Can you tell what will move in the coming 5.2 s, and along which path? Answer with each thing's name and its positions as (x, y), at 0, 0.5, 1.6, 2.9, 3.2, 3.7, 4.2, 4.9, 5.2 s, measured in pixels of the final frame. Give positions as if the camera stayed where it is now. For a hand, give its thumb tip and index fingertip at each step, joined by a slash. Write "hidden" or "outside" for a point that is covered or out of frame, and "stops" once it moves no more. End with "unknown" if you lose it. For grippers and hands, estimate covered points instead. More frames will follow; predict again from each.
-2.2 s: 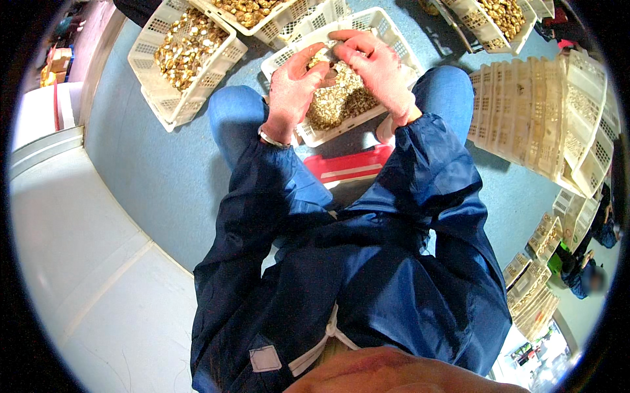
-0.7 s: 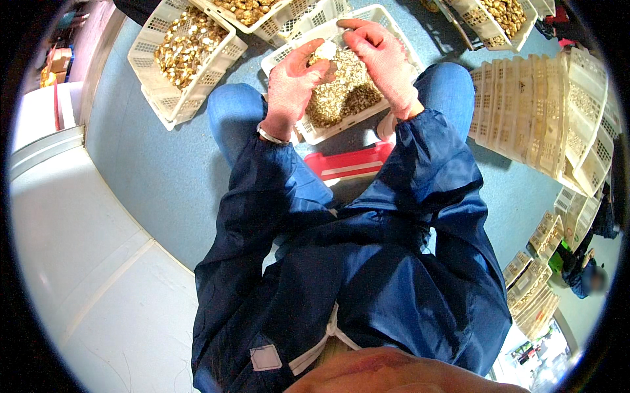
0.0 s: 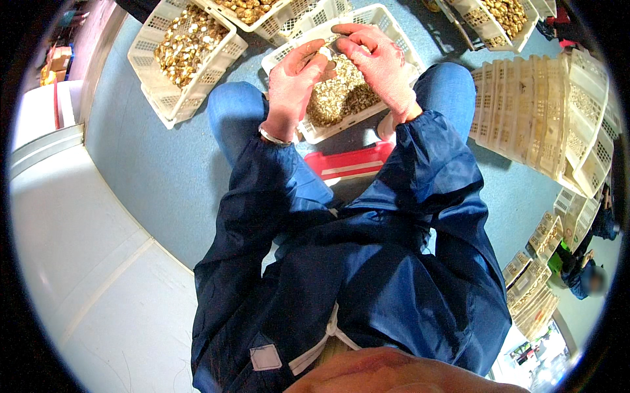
small metal trimming blade: (335, 45) (332, 47) (346, 35) (335, 53) (332, 54) (329, 53) (330, 47) stops
single golden-brown bulb: (323, 55) (320, 57) (319, 54) (321, 61) (321, 63) (320, 65) (321, 63) (314, 66) (315, 65)
left hand: (321, 58)/(321, 43) (323, 59)/(320, 46) (325, 63)/(317, 45) (328, 68)/(326, 50) (329, 70)/(327, 51) (329, 71)/(326, 51) stops
right hand: (343, 45)/(340, 41) (341, 46)/(338, 46) (348, 37)/(346, 41) (343, 49)/(343, 54) (344, 50)/(340, 51) stops

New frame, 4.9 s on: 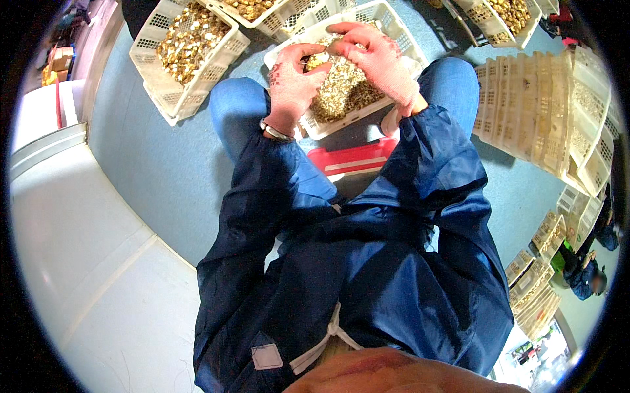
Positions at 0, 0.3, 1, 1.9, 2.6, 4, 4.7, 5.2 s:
small metal trimming blade: (333, 46) (336, 44) (327, 50) (334, 43) (347, 34) (383, 61) (379, 50) (364, 27)
handful of golden-brown bulbs: hidden hidden hidden hidden hidden hidden outside (323, 43)
left hand: (326, 68)/(317, 49) (327, 69)/(319, 48) (319, 64)/(314, 29) (321, 64)/(317, 34) (325, 59)/(314, 35) outside (260, 1)/outside (328, 39)/(341, 28)
right hand: (340, 48)/(337, 46) (341, 46)/(339, 44) (335, 50)/(332, 47) (340, 42)/(335, 37) (352, 34)/(342, 28) (385, 63)/(388, 66) (382, 52)/(381, 57) (373, 30)/(366, 23)

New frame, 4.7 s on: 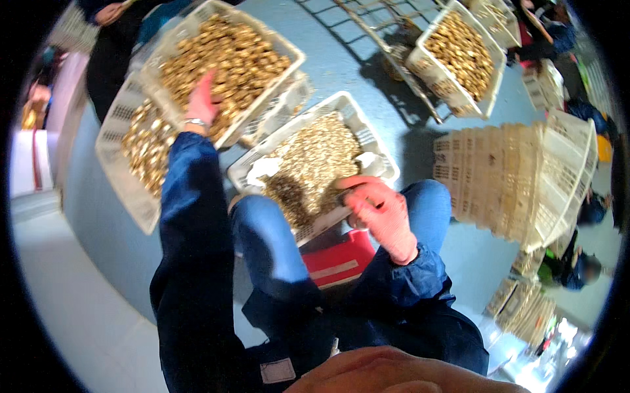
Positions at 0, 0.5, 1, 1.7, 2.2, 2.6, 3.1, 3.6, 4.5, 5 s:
small metal trimming blade: (345, 197) (329, 186) (316, 210) (319, 192) (317, 196) (307, 201) (304, 203) (313, 201) (308, 200) (306, 204)
handful of golden-brown bulbs: (216, 99) (288, 202) (295, 231) (291, 219) (290, 219) (288, 214) (287, 219) (291, 227) (286, 227) (283, 224)
left hand: (216, 104)/(213, 71) (293, 203)/(304, 179) (305, 232)/(305, 203) (295, 214)/(299, 198) (295, 213)/(296, 195) (298, 213)/(293, 193) (296, 219)/(292, 201) (304, 231)/(298, 198) (284, 219)/(290, 197) (286, 226)/(288, 197)
right hand: (348, 202)/(347, 203) (339, 191)/(331, 179) (323, 212)/(318, 205) (322, 198)/(317, 190) (321, 201)/(319, 194) (318, 198)/(317, 193) (315, 202)/(310, 190) (320, 200)/(306, 191) (317, 204)/(313, 196) (318, 202)/(313, 196)

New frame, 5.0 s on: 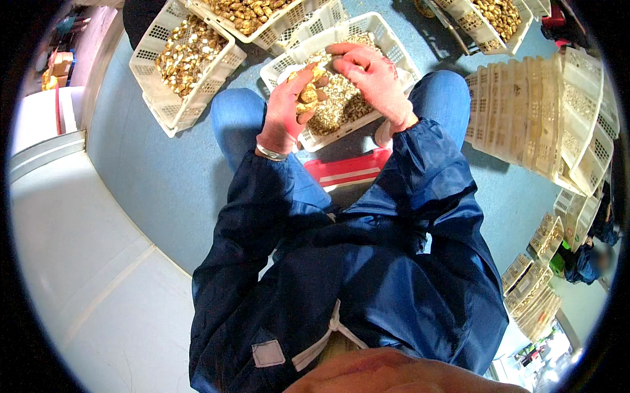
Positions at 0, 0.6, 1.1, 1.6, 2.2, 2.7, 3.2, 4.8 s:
small metal trimming blade: (332, 64) (337, 54) (339, 52) (335, 55) (332, 56) (328, 61) (337, 52) (353, 47)
handful of golden-brown bulbs: (308, 89) (308, 86) (308, 83) (306, 83) (305, 84) (303, 81) (302, 81) (186, 53)
left hand: (310, 87)/(316, 67) (312, 74)/(314, 61) (319, 80)/(314, 63) (312, 76)/(308, 62) (309, 76)/(309, 62) (313, 78)/(304, 65) (315, 78)/(307, 68) (213, 47)/(194, 37)
right hand: (343, 60)/(340, 59) (343, 56)/(340, 57) (340, 55)/(337, 54) (339, 60)/(333, 58) (338, 60)/(332, 58) (335, 61)/(329, 50) (344, 51)/(335, 46) (359, 45)/(352, 40)

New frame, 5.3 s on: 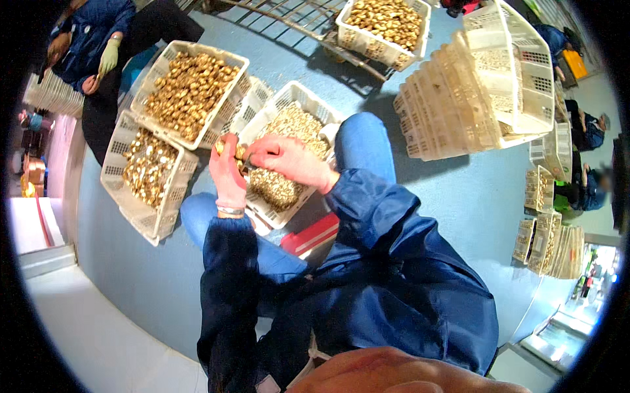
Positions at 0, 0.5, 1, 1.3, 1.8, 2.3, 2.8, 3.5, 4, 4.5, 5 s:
small metal trimming blade: (248, 160) (257, 140) (269, 134) (269, 137) (267, 140) (267, 145) (269, 145) (270, 142) (267, 151) stops
handful of golden-brown bulbs: (232, 152) (252, 164) (255, 159) (250, 159) (244, 164) (248, 162) (251, 161) (255, 162) (255, 162) (252, 174) (253, 176)
left hand: (235, 142)/(232, 137) (254, 166)/(247, 146) (255, 157)/(257, 143) (253, 148)/(253, 139) (243, 151)/(247, 141) (259, 160)/(257, 142) (264, 163)/(260, 146) (268, 165)/(260, 148) (266, 165)/(256, 147) (249, 159)/(260, 149) (244, 164)/(257, 154)
right hand: (258, 159)/(252, 156) (265, 137)/(259, 134) (275, 130)/(267, 128) (273, 133)/(266, 134) (273, 139)/(269, 139) (273, 149)/(271, 145) (273, 146)/(272, 144) (273, 146)/(275, 145) (267, 149)/(267, 150) (269, 146)/(270, 148) (270, 146)/(271, 146)

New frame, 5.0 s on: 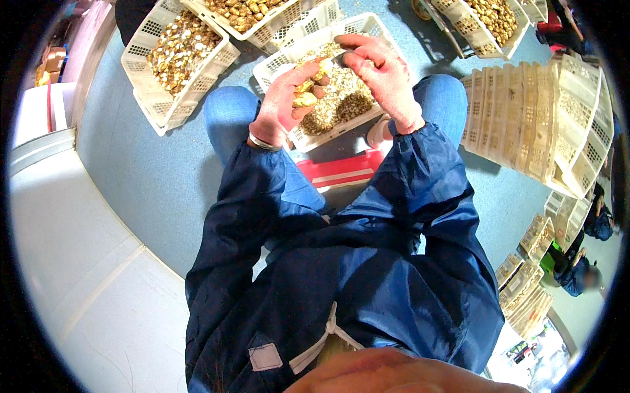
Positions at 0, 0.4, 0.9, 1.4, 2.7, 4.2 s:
handful of golden-brown bulbs: (309, 86) (306, 87) (308, 85) (309, 77) (308, 79) (306, 70)
left hand: (306, 70)/(321, 65) (309, 81)/(319, 65) (313, 72)/(323, 64) (324, 72)/(323, 59) (319, 67)/(320, 55) (325, 74)/(317, 57)

